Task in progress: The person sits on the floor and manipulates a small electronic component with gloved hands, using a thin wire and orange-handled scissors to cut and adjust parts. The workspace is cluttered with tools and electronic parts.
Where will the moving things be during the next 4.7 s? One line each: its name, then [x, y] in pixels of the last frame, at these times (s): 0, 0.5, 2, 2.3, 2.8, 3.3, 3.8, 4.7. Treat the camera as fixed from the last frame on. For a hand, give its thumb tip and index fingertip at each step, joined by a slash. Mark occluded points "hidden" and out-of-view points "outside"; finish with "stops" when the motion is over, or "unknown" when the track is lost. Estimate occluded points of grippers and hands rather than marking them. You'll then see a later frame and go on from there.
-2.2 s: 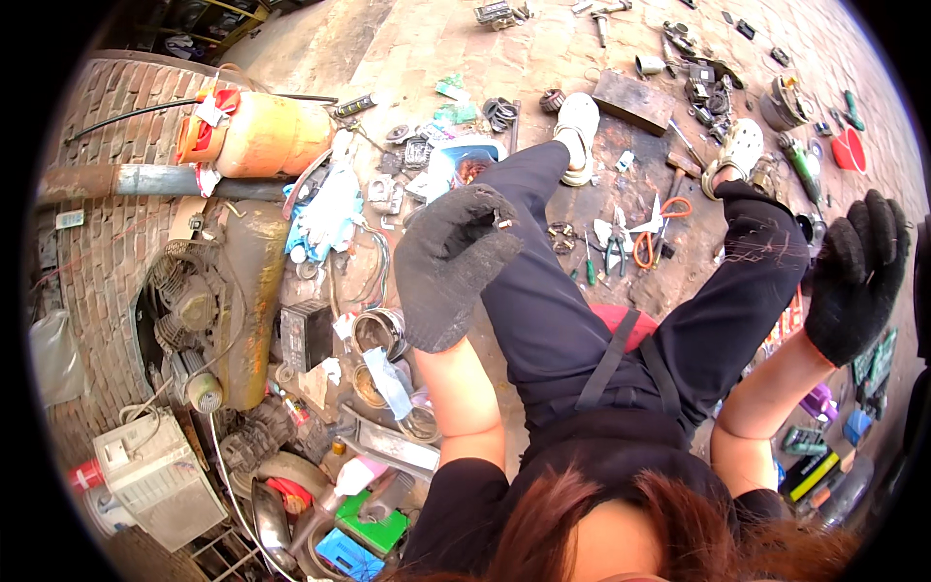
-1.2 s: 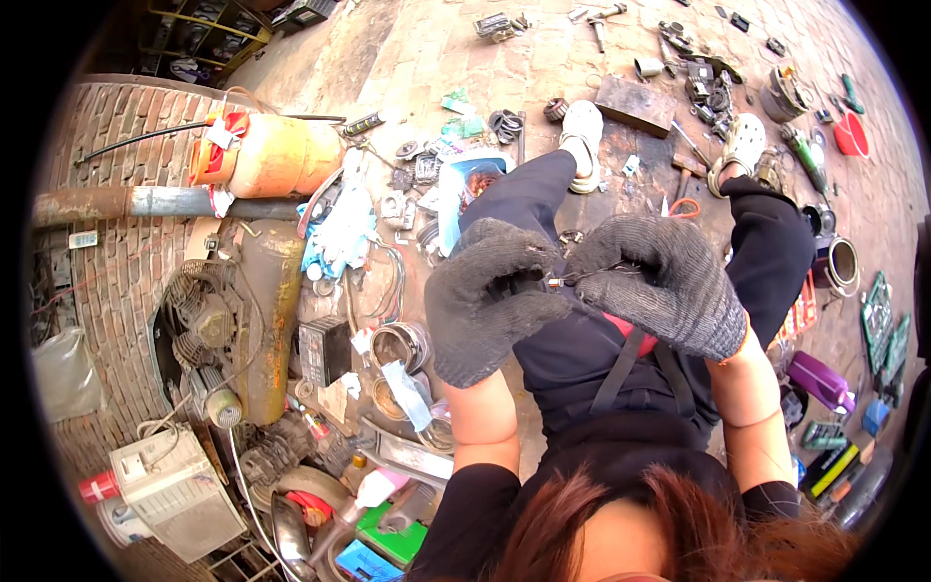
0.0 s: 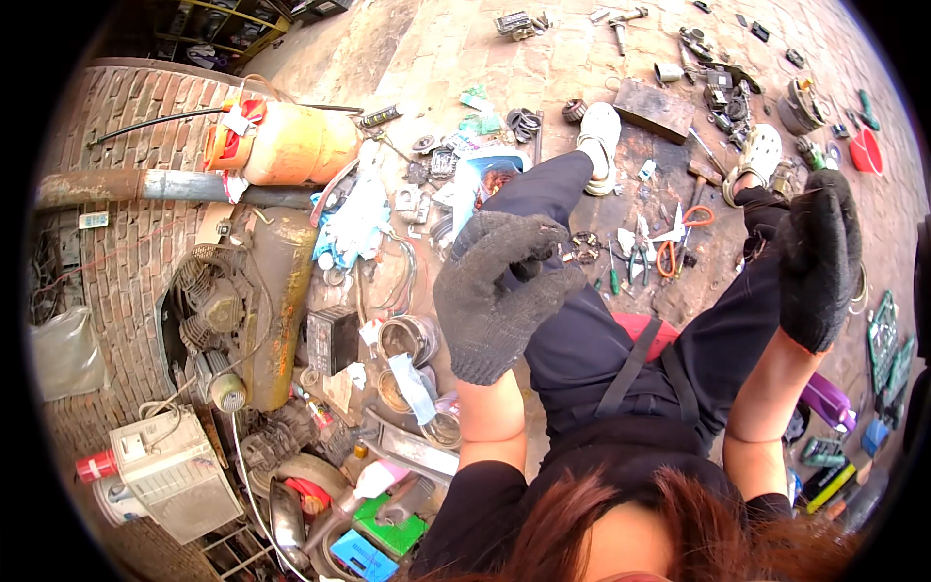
small electronic coil component: [566, 256] [557, 253] [561, 275] [552, 256] [448, 129] outside [437, 45] [676, 237]
thin copper wire: [749, 247] [774, 230] hidden [761, 191] [757, 162] hidden hidden [733, 257]
left hand: [567, 286]/[550, 238] [565, 274]/[541, 228] [557, 307]/[542, 252] [553, 282]/[537, 236] [454, 235]/[428, 205] [304, 42]/[300, 7] [593, 40]/outside [652, 258]/[670, 195]
right hand: [824, 202]/[812, 173] [880, 197]/[877, 180] [662, 221]/[650, 219] [816, 166]/[786, 143] [797, 172]/[772, 140] [703, 244]/[696, 223] [762, 179]/[744, 166] [749, 274]/[753, 250]

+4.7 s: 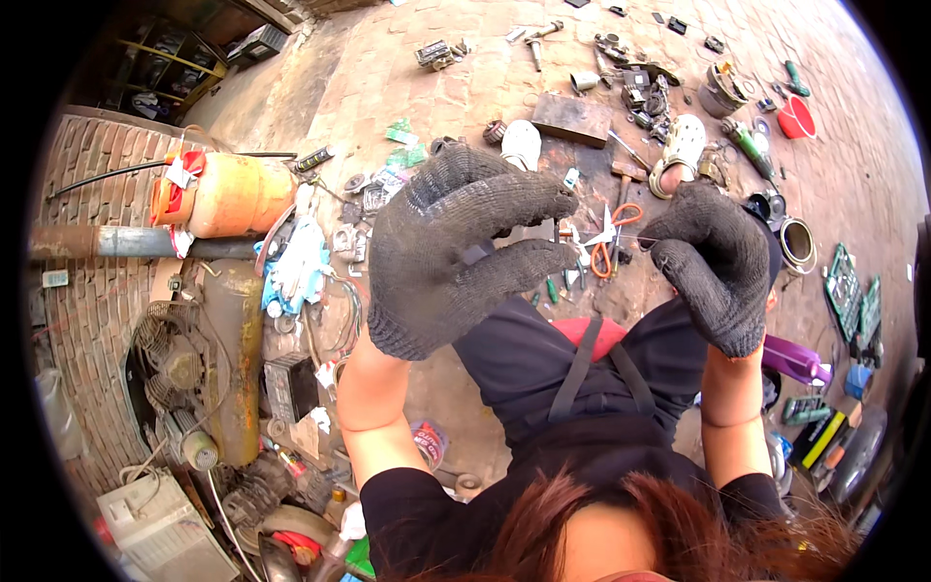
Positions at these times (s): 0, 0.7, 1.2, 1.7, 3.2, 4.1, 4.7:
small electronic coil component: [561, 233] [505, 200] [452, 199] [447, 236] [504, 246] [377, 228] [485, 241]
thin copper wire: [626, 240] [635, 220] [610, 201] hidden [596, 275] hidden hidden
left hand: [544, 257]/[545, 195] [501, 231]/[490, 173] [443, 221]/[435, 178] [448, 264]/[428, 206] [495, 270]/[492, 223] [382, 253]/[370, 201] [470, 263]/[475, 212]
right hand: [649, 253]/[649, 230] [698, 242]/[700, 231] [747, 215]/[742, 211] [656, 261]/[658, 200] [646, 300]/[640, 284] [593, 239]/[587, 241] [533, 275]/[506, 197]

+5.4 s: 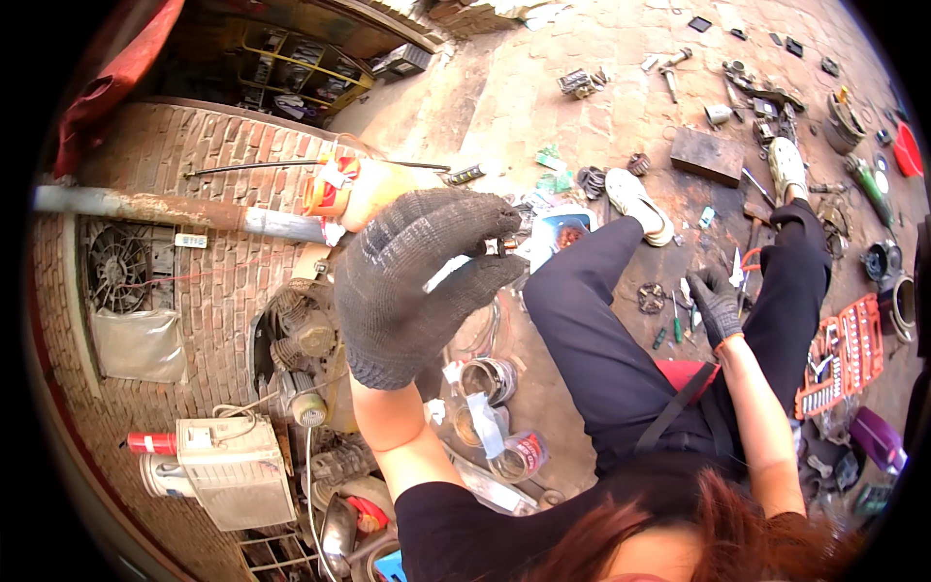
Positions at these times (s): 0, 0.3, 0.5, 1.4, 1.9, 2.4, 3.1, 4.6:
small electronic coil component: [503, 246] [419, 204] [366, 177] [562, 231] [458, 136] [440, 191] [571, 307] [590, 272]
left hand: [516, 266]/[505, 212] [426, 230]/[408, 153] [381, 236]/[358, 166] [552, 268]/[561, 193] [462, 154]/[447, 107] [430, 212]/[435, 156] [567, 337]/[568, 272] [586, 306]/[590, 250]
right hand: [691, 277]/[693, 281] [712, 295]/[718, 299] [706, 306]/[715, 305] [693, 214]/[675, 224] [711, 250]/[706, 251] [719, 268]/[720, 271] [609, 323]/[592, 282] [663, 380]/[661, 361]

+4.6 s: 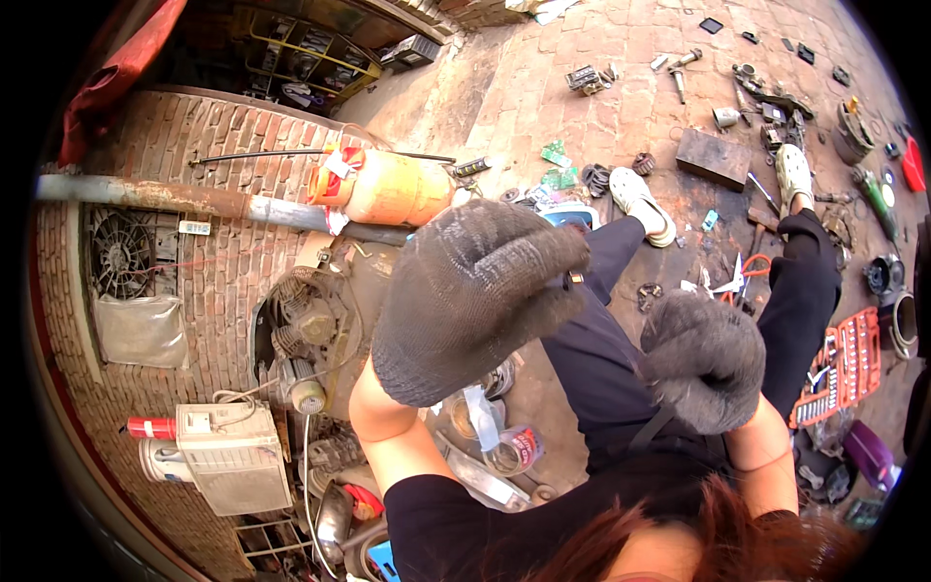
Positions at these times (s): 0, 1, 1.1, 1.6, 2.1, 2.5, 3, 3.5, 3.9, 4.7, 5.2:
small electronic coil component: [575, 278] [568, 269] [575, 275] [618, 304] [690, 316] [611, 270] [669, 335] [665, 345] [661, 352] [663, 357] [598, 292]
left hand: [570, 311]/[575, 257] [569, 289]/[566, 247] [576, 293]/[572, 253] [620, 324]/[613, 290] [679, 325]/[688, 308] [613, 279]/[606, 262] [669, 354]/[664, 311] [653, 365]/[678, 335] [657, 369]/[655, 328] [662, 379]/[653, 331] [600, 308]/[592, 271]
right hand: [646, 388]/[644, 369] [732, 257]/[730, 250] [713, 280]/[721, 242] [739, 263]/[719, 257] [706, 309]/[697, 280] [770, 344]/[776, 281] [690, 349]/[690, 319] [681, 360]/[693, 324] [674, 370]/[676, 338] [673, 373]/[675, 333] [770, 210]/[769, 197]

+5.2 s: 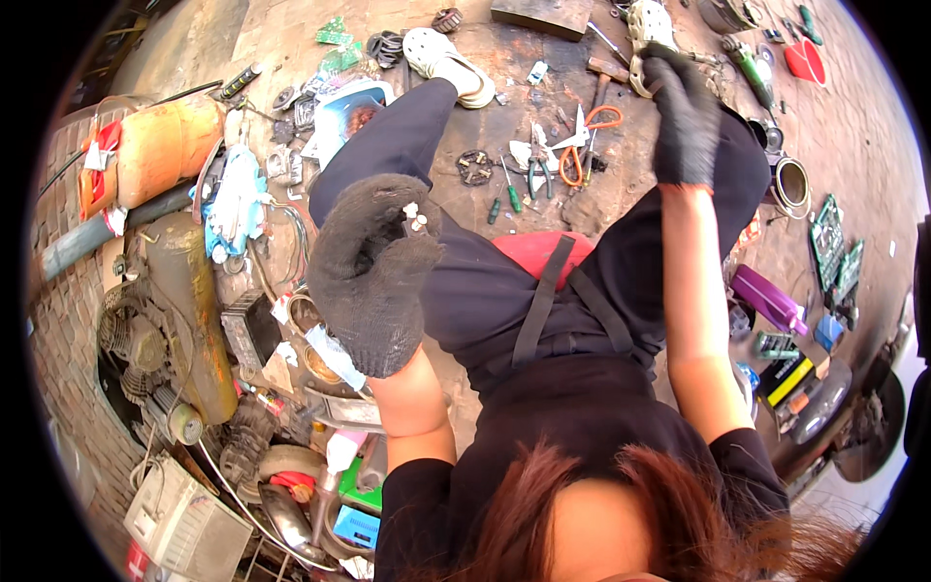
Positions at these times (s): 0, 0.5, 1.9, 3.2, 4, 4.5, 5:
small electronic coil component: [415, 217] [351, 116] [458, 78] hidden hidden [563, 154] [575, 227]
orange-handled scissors: [582, 138] [582, 138] [582, 151] [647, 138] [635, 164] [706, 213] [687, 163]
left hand: [425, 246]/[395, 182] [355, 123]/[340, 103] [453, 85]/[445, 76] [491, 140]/[498, 137] [572, 167]/[576, 151] [547, 161]/[559, 138] [573, 259]/[564, 190]
right hand: [658, 64]/[652, 49] [611, 134]/[621, 131] [597, 128]/[609, 134] [691, 123]/[685, 134] [710, 246]/[683, 226] [650, 304]/[656, 252] [737, 201]/[694, 157]

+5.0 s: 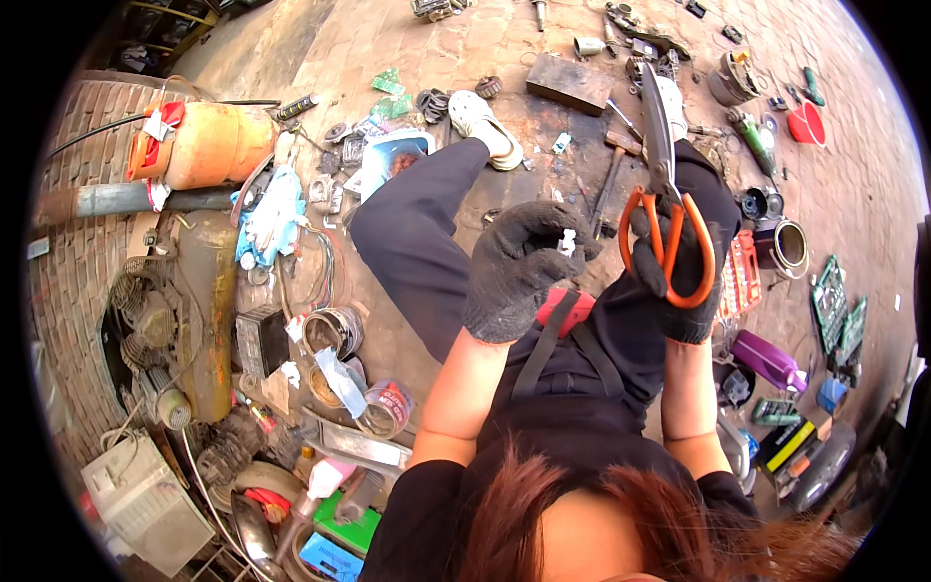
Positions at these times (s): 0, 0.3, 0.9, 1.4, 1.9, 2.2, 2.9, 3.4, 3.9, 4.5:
small electronic coil component: [567, 243] [555, 258] [565, 294] [556, 292] [552, 299] [554, 300] [551, 290] hidden hidden hidden
orange-handled scissors: [665, 204] [679, 231] [616, 307] [614, 304] [613, 306] [614, 308] [617, 305] [616, 309] stops
left hand: [565, 265]/[561, 216] [568, 286]/[543, 233] [573, 314]/[536, 266] [560, 333]/[516, 266] [570, 341]/[524, 276] [563, 333]/[529, 275] [557, 308]/[532, 272] [565, 321]/[519, 270] [565, 328]/[531, 283] [558, 320]/[527, 279]
right hand: [709, 232]/[674, 202] [669, 269]/[652, 247] [607, 337]/[624, 269] [613, 335]/[628, 265] [616, 335]/[626, 269] [617, 334]/[627, 273] [619, 332]/[635, 276] [623, 345]/[639, 280] [602, 348]/[636, 293] [617, 340]/[626, 282]

